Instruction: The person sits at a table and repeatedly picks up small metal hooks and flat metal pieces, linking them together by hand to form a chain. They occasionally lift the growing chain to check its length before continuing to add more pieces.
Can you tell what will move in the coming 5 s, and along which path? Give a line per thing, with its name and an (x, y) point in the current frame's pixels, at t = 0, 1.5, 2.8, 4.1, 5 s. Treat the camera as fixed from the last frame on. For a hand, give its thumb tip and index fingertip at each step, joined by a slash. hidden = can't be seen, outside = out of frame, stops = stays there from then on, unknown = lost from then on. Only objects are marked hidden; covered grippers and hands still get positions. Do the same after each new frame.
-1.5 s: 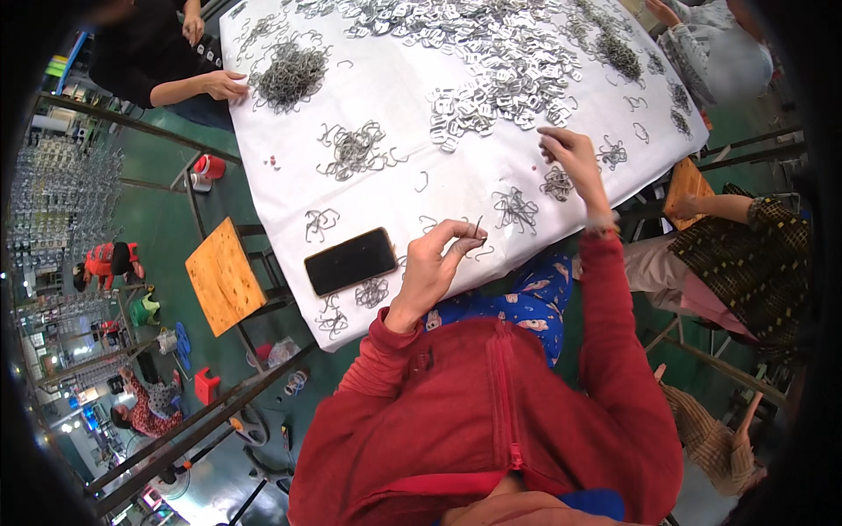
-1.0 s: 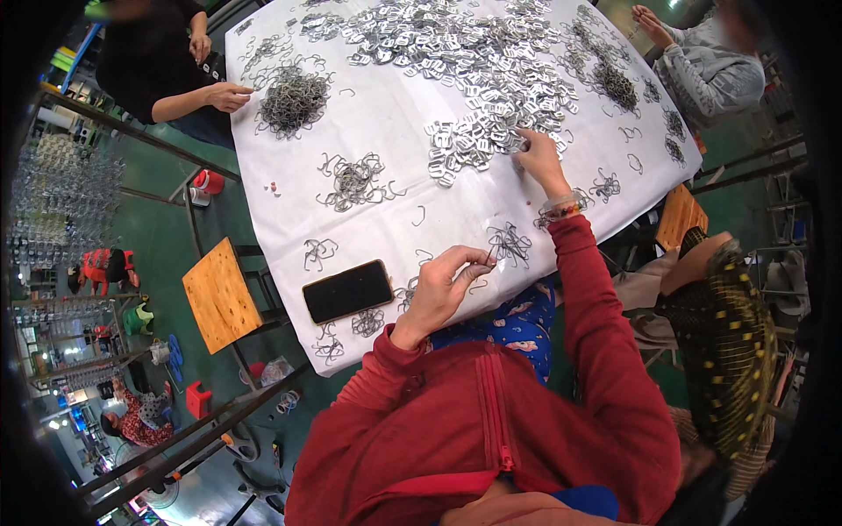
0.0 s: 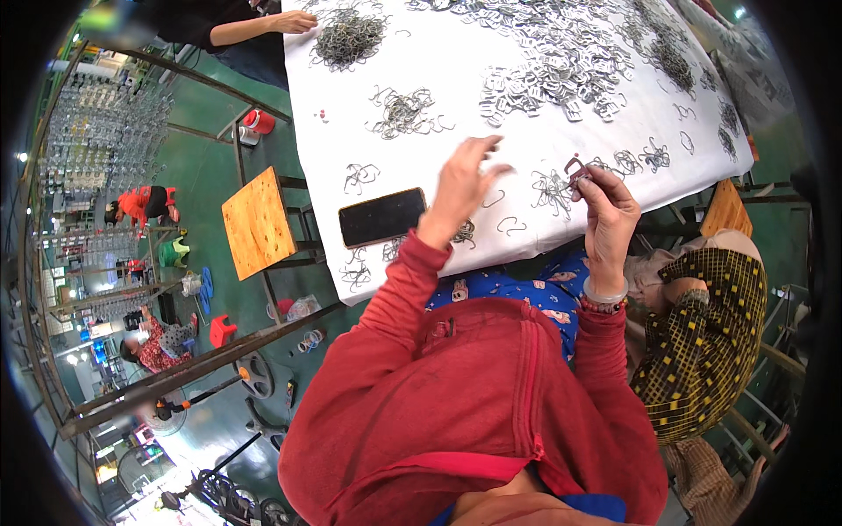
chain of metal hooks and plates: (575, 179) (547, 158) (617, 262) (579, 275) (594, 253)
flat metal plate: hidden (584, 102) (630, 257) hidden hidden
flat metal plate: hidden hidden hidden (571, 113) (608, 246)
left hand: (507, 173)/(499, 149) (539, 161)/(539, 155) (529, 159)/(533, 157) (571, 277)/(577, 273) (590, 264)/(586, 248)
right hand: (584, 182)/(586, 167) (577, 106)/(576, 95) (636, 271)/(643, 261) (577, 124)/(572, 120) (612, 257)/(618, 246)

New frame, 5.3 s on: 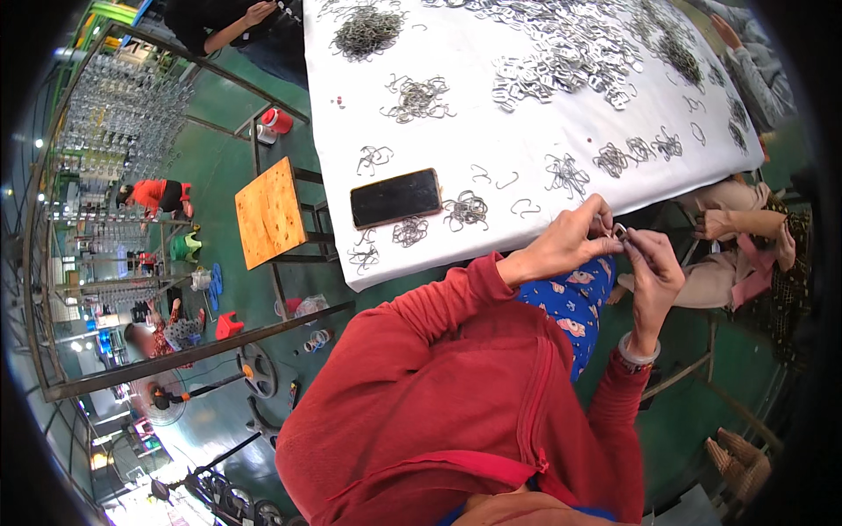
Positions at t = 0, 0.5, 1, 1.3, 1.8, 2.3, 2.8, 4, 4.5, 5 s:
chain of metal hooks and plates: (614, 235) (586, 240) (590, 247) (596, 246) (623, 246) (611, 256) (605, 267) (616, 244) (609, 247) (604, 246)
flat metal plate: (620, 231) (601, 239) (603, 245) hidden hidden hidden hidden hidden hidden hidden
flat metal plate: hidden hidden hidden hidden hidden hidden (624, 117) (623, 235) (619, 242) (610, 243)
small wire hook: hidden hidden hidden (533, 144) (619, 240) hidden hidden hidden hidden hidden
left hand: (615, 246)/(603, 224) (489, 143)/(491, 126) (427, 88)/(427, 81) (528, 139)/(531, 137) (616, 252)/(616, 240) (605, 260)/(609, 251) (595, 271)/(599, 261) (604, 262)/(605, 242) (428, 111)/(424, 112) (594, 225)/(596, 224)
right hand: (629, 246)/(631, 232) (607, 252)/(612, 240) (613, 256)/(616, 246) (608, 258)/(610, 246) (622, 258)/(628, 248) (638, 129)/(635, 121) (621, 120)/(622, 110) (629, 252)/(635, 241) (624, 257)/(629, 249) (618, 255)/(621, 243)

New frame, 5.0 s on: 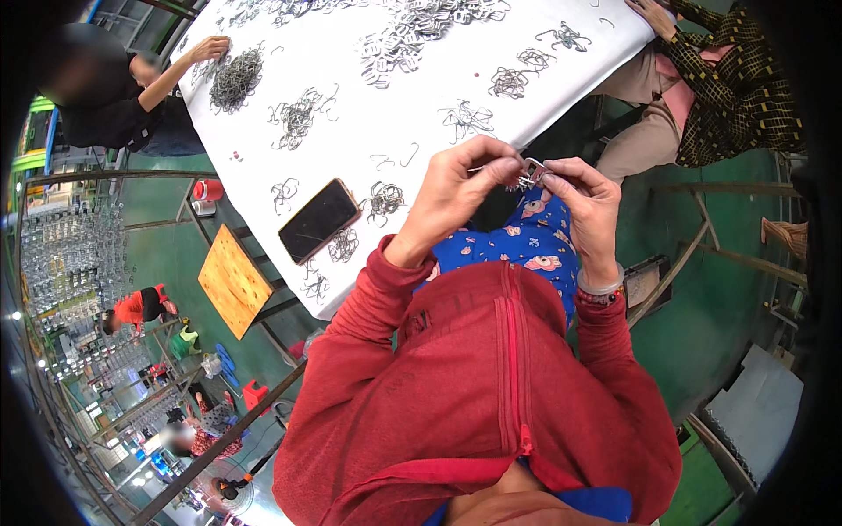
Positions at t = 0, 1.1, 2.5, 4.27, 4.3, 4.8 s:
chain of metal hooks and plates: (526, 176) (520, 192) (528, 181) (520, 174) (530, 161) (508, 180)
flat metal plate: hidden (422, 60) (547, 176) hidden hidden hidden
flat metal plate: hidden hidden hidden (515, 117) (522, 129) (526, 158)
left hand: (504, 161)/(507, 157) (514, 201)/(516, 194) (326, 104)/(322, 106) (520, 190)/(514, 179) (522, 188)/(516, 177) (500, 206)/(483, 168)
right hand: (547, 178)/(544, 165) (422, 62)/(423, 54) (561, 188)/(561, 177) (528, 122)/(521, 109) (535, 129)/(526, 116) (542, 169)/(536, 153)

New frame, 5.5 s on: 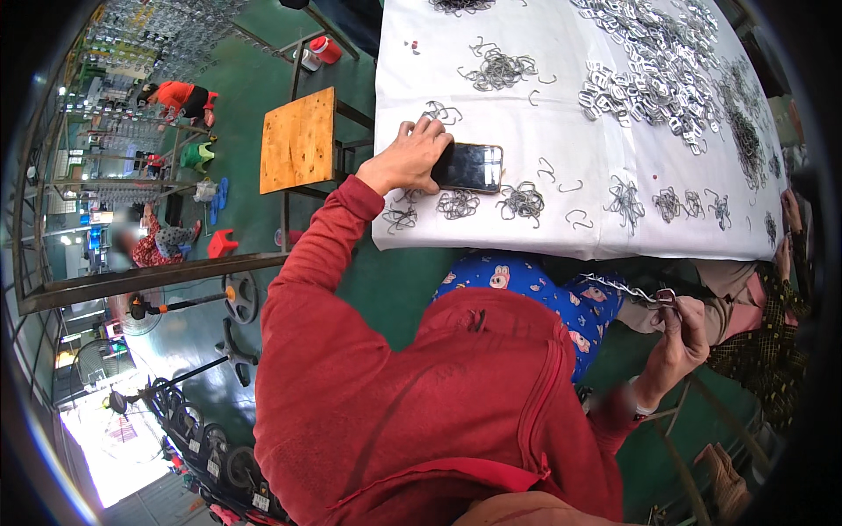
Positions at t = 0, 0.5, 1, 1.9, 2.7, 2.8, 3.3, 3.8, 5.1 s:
chain of metal hooks and plates: (634, 291) (635, 293) (633, 294) (657, 297) (649, 303) (650, 298) (646, 293) (644, 296) (653, 291)
flat metal plate: hidden hidden hidden hidden hidden hidden hidden (663, 173) (664, 287)
left hand: (429, 187)/(446, 141) (478, 121)/(481, 100) (563, 90)/(562, 83) (656, 299)/(654, 290) (639, 315)/(639, 310) (638, 309)/(638, 303) (634, 304)/(636, 297) (632, 308)/(635, 302) (632, 313)/(636, 305)
right hand: (666, 310)/(674, 303) (666, 321)/(675, 314) (678, 320)/(683, 309) (659, 304)/(665, 297) (613, 103)/(612, 89) (616, 110)/(612, 98) (632, 101)/(635, 94) (664, 179)/(664, 162) (655, 289)/(671, 270)

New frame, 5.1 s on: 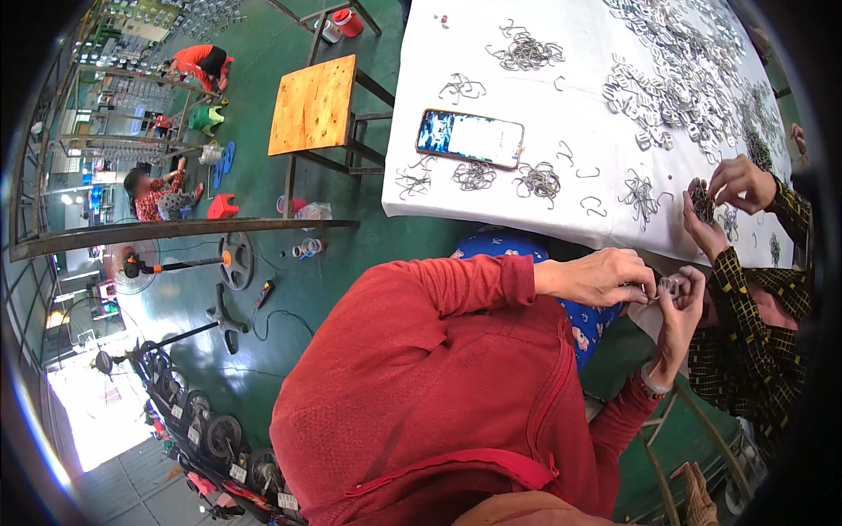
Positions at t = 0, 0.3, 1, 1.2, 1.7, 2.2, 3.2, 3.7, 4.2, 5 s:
chain of metal hooks and plates: (660, 287) (663, 292) (658, 296) (650, 293) (632, 278) (637, 286) (645, 296) (637, 320) (625, 299) (607, 302)
flat metal plate: (671, 285) (673, 292) (665, 288) (659, 286) (654, 290) (657, 297) hidden hidden hidden hidden
small wire hook: hidden hidden hidden hidden hidden (494, 42) (650, 288) hidden hidden hidden
left hand: (640, 304)/(645, 297) (647, 300)/(648, 293) (642, 296)/(644, 289) (637, 294)/(643, 283) (476, 42)/(477, 39) (492, 47)/(492, 42) (638, 296)/(640, 286) (629, 315)/(640, 307) (619, 303)/(623, 295) (601, 300)/(610, 295)
right hand: (662, 287)/(679, 270) (665, 300)/(678, 275) (664, 304)/(673, 285) (662, 302)/(670, 283) (655, 305)/(662, 288) (658, 313)/(667, 296) (642, 309)/(651, 299) (658, 305)/(664, 291) (625, 134)/(625, 121) (647, 217)/(645, 210)

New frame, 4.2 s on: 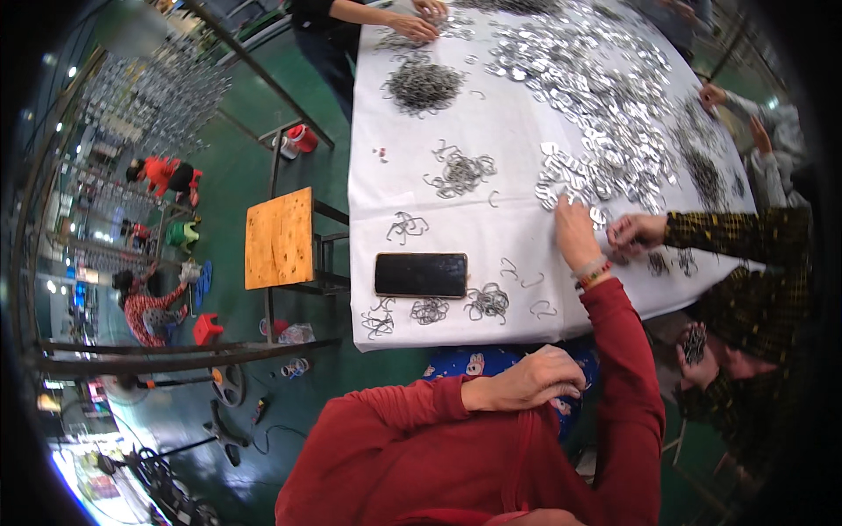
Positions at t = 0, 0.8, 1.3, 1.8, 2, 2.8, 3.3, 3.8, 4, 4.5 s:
chain of metal hooks and plates: (580, 389) (566, 394) (569, 388) (570, 385) (572, 385) (584, 385) (578, 394) (585, 392) (584, 392) (599, 394)
small wire hook: hidden hidden hidden hidden (604, 281) (604, 281) (599, 280) (620, 254) (623, 252) hidden
left hand: (575, 394)/(577, 387) (560, 393)/(567, 388) (556, 388)/(566, 384) (558, 388)/(566, 382) (561, 386)/(568, 381) (569, 394)/(578, 386) (570, 398)/(577, 389) (578, 396)/(583, 389) (577, 397)/(583, 391) (590, 402)/(595, 393)
right hand: (566, 222)/(564, 208) (600, 293)/(597, 287) (590, 300)/(594, 293) (601, 299)/(600, 281) (617, 295)/(618, 279) (653, 246)/(657, 230) (607, 280)/(609, 278) (622, 260)/(622, 254) (627, 262)/(630, 255) (624, 219)/(616, 209)

